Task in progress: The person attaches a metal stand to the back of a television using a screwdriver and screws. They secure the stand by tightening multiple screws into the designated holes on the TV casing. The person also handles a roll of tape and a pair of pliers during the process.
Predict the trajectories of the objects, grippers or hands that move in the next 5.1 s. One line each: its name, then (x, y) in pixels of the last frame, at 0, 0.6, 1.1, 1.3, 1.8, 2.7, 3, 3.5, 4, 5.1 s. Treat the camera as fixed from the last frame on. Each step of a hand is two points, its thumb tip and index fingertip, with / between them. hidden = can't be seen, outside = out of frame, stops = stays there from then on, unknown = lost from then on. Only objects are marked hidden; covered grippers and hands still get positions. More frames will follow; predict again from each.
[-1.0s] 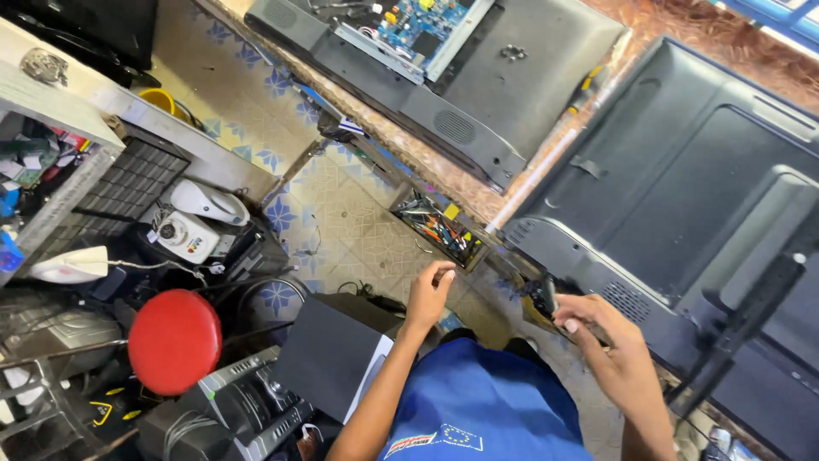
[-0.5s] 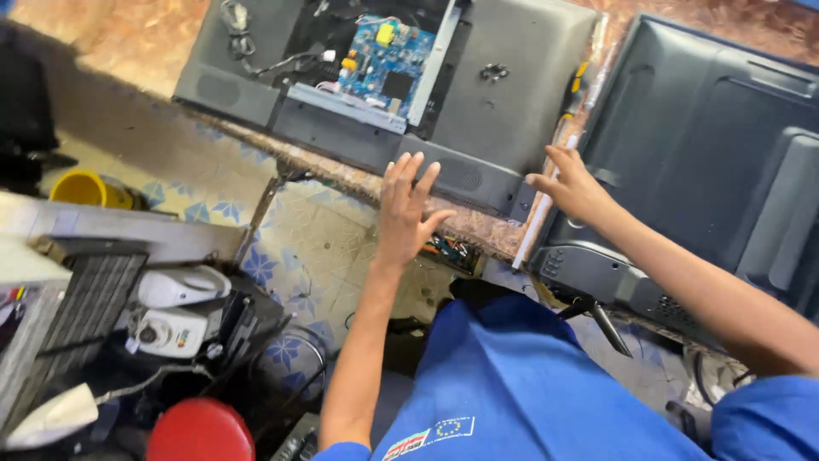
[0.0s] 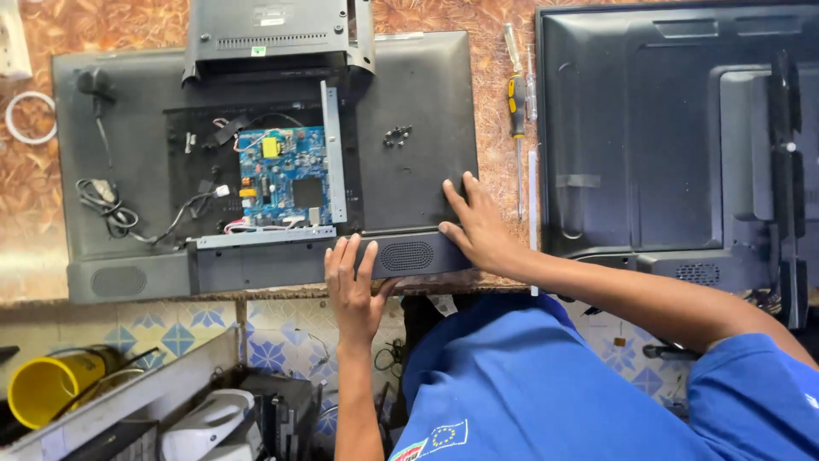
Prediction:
open TV with exposed circuit board: (269, 166) (247, 177) stops
large black TV with mounting brackets: (717, 147) (717, 147) (717, 147) (717, 147) (717, 147) (717, 147) (717, 147) (700, 186) (706, 169) (694, 146)
bunch of yellow and clear screwdrivers: (516, 102) (516, 102) (525, 87) (517, 90) (488, 114) (121, 167) (119, 158) (129, 153) (117, 185) hidden
long white stick: (532, 211) (532, 211) (492, 238) (489, 245) (507, 243) (365, 221) (348, 218) stops
left hand: (405, 279)/(375, 244) (363, 273)/(349, 249) (536, 108)/(513, 83) (536, 100)/(513, 59) (496, 88)/(494, 63) (115, 135)/(83, 106) (130, 124)/(101, 106) (137, 124)/(108, 128) (88, 202)/(53, 197) (650, 350)/(652, 335)
right hand: (443, 226)/(446, 186) (465, 212)/(480, 183) (493, 218)/(508, 187) (495, 224)/(507, 190) (515, 219)/(516, 201) (344, 192)/(353, 161) (394, 177)/(398, 156) (534, 153)/(543, 154) (534, 160)/(539, 160) (620, 414)/(610, 406)

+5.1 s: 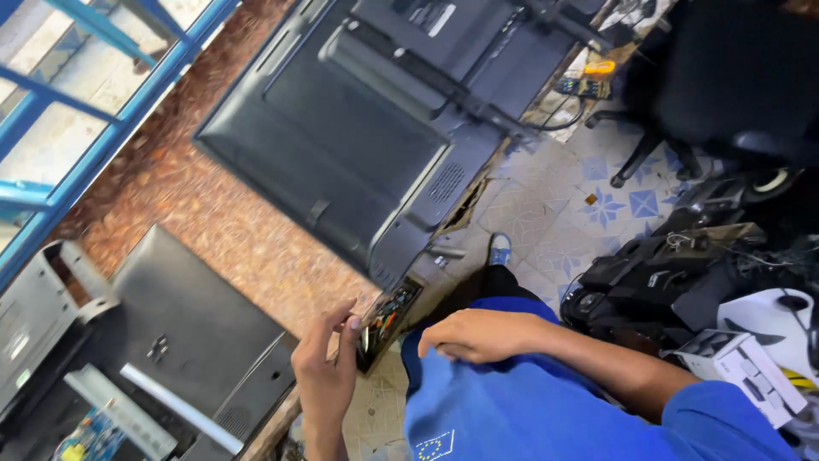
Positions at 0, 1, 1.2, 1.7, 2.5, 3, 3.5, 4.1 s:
black power cable: hidden outside outside (635, 117) hidden hidden hidden hidden
left hand: (353, 319)/(356, 302) outside outside outside outside outside outside outside
right hand: (438, 353)/(433, 352) outside outside (632, 101)/(621, 105) outside outside outside (574, 41)/(562, 59)

